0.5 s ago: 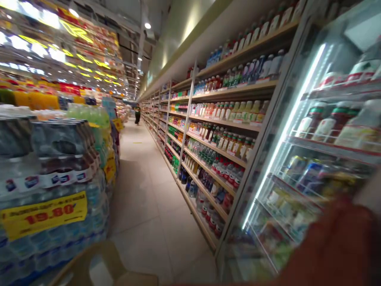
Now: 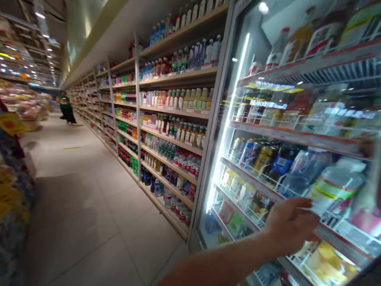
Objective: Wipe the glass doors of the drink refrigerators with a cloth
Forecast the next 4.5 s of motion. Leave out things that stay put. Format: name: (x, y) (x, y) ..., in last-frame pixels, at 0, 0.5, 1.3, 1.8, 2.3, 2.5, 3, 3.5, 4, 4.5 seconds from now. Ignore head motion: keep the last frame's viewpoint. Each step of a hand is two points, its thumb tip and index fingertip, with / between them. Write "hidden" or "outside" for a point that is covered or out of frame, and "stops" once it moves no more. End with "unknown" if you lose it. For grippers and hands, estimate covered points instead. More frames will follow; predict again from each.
beige cleaning cloth: hidden (376, 100) (245, 94) (232, 96) (236, 104) (256, 115) (234, 111) (227, 112) (256, 129) (268, 106)
glass refrigerator door: (292, 159) (309, 139) stops
left hand: (326, 216)/(316, 203) (350, 116)/(361, 93) (257, 102)/(261, 90) (246, 106)/(244, 94) (242, 115)/(242, 104) (252, 125)/(257, 114) (240, 123)/(241, 112) (235, 124)/(232, 113) (248, 135)/(254, 124) (263, 119)/(271, 106)

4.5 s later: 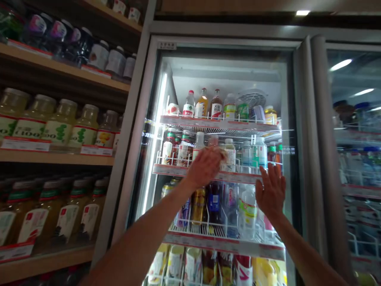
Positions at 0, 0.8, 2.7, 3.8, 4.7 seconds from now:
beige cleaning cloth: (218, 154) (238, 143) (189, 158) (212, 150) (266, 111)
left hand: (217, 167)/(221, 154) (232, 153)/(238, 142) (199, 175)/(190, 160) (217, 167)/(214, 145) (187, 163)/(183, 144)
right hand: (257, 181)/(260, 166) (258, 181)/(261, 165) (268, 186)/(264, 171) (214, 157)/(214, 140) (249, 117)/(255, 107)

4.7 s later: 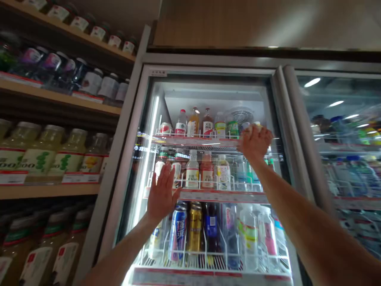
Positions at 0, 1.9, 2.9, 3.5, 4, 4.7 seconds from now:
beige cleaning cloth: (254, 130) (236, 159) (241, 171) (269, 179) (225, 190) (271, 197)
left hand: (180, 186)/(175, 167) (169, 187)/(162, 168) (172, 195)/(162, 176) (177, 205)/(169, 186) (176, 206)/(172, 188) (180, 217)/(173, 198)
right hand: (239, 136)/(243, 126) (227, 169)/(225, 152) (237, 183)/(236, 168) (252, 184)/(259, 169) (224, 202)/(223, 185) (257, 204)/(263, 187)

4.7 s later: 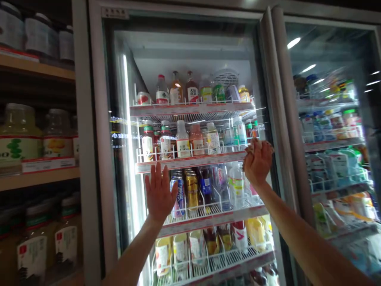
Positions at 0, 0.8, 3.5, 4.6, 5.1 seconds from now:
beige cleaning cloth: (256, 149) (260, 155) (197, 209) (190, 153) (191, 179)
left hand: (176, 182)/(167, 166) (177, 183)/(167, 167) (177, 206)/(171, 188) (173, 203)/(167, 188) (191, 183)/(196, 173)
right hand: (244, 157)/(249, 142) (250, 164)/(256, 149) (198, 213)/(193, 206) (184, 171)/(180, 154) (224, 167)/(221, 152)

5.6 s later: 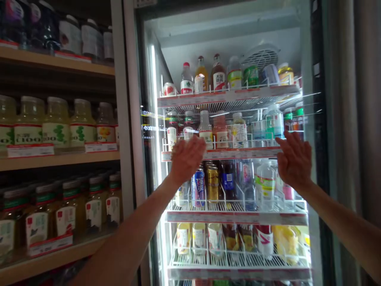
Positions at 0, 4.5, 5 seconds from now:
beige cleaning cloth: (185, 145) (155, 191) (159, 187)
left hand: (203, 160)/(208, 148) (172, 214)/(176, 186) (174, 205)/(176, 184)

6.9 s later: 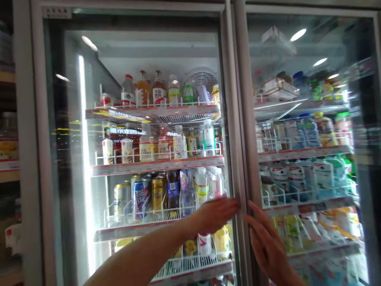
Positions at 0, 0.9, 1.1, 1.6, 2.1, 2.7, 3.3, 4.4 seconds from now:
beige cleaning cloth: hidden (217, 168) (170, 187) (180, 176) (191, 164) (144, 198) (140, 183) (126, 236)
left hand: (225, 205)/(235, 197) (143, 189)/(139, 173) (133, 200)/(134, 179) (110, 212)/(117, 190) (106, 210)/(103, 195) (105, 208)/(97, 197) (104, 211)/(97, 198) (103, 229)/(93, 215)
right hand: (253, 231)/(244, 216) (205, 171)/(207, 156) (164, 199)/(161, 185) unknown

